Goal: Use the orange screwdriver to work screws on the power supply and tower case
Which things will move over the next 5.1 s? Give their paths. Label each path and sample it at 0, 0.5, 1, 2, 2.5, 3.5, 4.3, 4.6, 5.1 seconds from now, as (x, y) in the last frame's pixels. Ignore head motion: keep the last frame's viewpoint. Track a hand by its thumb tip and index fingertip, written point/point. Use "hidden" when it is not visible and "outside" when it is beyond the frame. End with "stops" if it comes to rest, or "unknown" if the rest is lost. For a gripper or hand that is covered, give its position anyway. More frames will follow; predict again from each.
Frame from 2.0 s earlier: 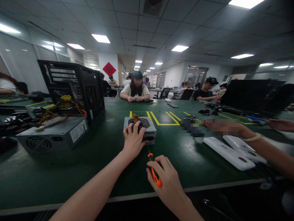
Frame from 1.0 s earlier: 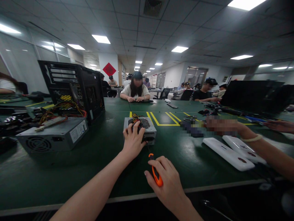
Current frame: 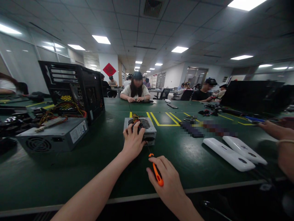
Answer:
orange and black screwdriver: (154, 166) (179, 149) (186, 126) (157, 165) (154, 164) stops
right hand: (153, 169)/(149, 162) (173, 152)/(171, 149) (186, 124)/(187, 122) (155, 170)/(153, 170) (152, 169)/(150, 167) (149, 168)/(149, 167) (155, 168)/(151, 169) (151, 165)/(149, 158) (153, 166)/(151, 165)

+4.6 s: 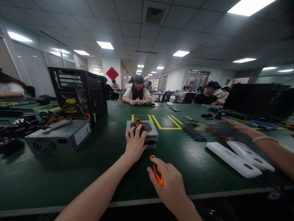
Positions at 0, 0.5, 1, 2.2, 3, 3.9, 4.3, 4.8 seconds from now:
right hand: (153, 168)/(152, 162) (155, 170)/(153, 168) (153, 171)/(153, 166) (156, 172)/(153, 169) (155, 172)/(152, 166) (156, 170)/(153, 165) (156, 170)/(153, 168) (156, 172)/(153, 172)

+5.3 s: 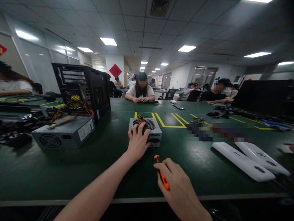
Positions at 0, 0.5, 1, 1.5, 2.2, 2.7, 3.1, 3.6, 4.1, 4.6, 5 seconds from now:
right hand: (159, 173)/(154, 166) (161, 171)/(155, 166) (158, 168)/(154, 165) (158, 168)/(154, 165) (158, 170)/(154, 167) (156, 176)/(151, 175) (158, 179)/(151, 176) (158, 177)/(153, 172) (155, 179)/(150, 169) (164, 171)/(160, 171) (161, 180)/(154, 174)

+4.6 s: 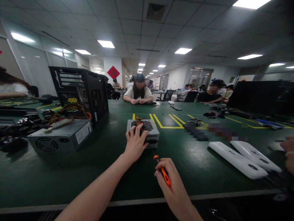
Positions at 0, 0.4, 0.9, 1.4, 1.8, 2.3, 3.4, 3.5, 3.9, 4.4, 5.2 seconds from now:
orange and black screwdriver: (161, 167) (156, 170) (157, 169) (157, 168) (159, 166) (157, 170) (154, 170) (155, 169) stops
right hand: (161, 172)/(157, 171) (158, 181)/(151, 174) (158, 173)/(155, 166) (159, 170)/(155, 165) (158, 169)/(157, 164) (159, 172)/(154, 166) (154, 172)/(152, 169) (152, 173)/(152, 166) (157, 171)/(152, 170) (157, 171)/(153, 169) (160, 172)/(154, 172)

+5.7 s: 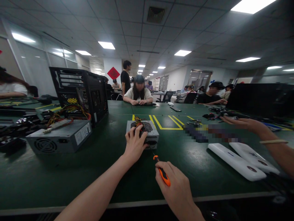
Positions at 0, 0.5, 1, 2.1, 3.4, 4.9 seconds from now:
right hand: (161, 169)/(157, 168) (162, 168)/(158, 169) (157, 171)/(154, 171) (155, 171)/(154, 167) (157, 170)/(154, 169) (152, 173)/(151, 164)

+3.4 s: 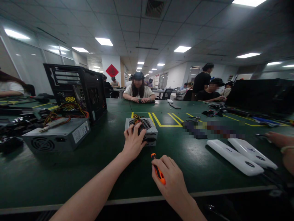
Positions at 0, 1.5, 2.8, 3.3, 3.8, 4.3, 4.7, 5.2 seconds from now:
left hand: (145, 141)/(147, 131) (144, 141)/(147, 131) (146, 143)/(146, 131) (147, 142)/(146, 132) (146, 142)/(146, 132) (142, 138)/(146, 132) (148, 145)/(151, 148) (149, 142)/(153, 145)
right hand: (156, 167)/(153, 165) (151, 170)/(150, 161) (155, 169)/(151, 166) (157, 169)/(152, 169) (157, 169)/(151, 167) stops

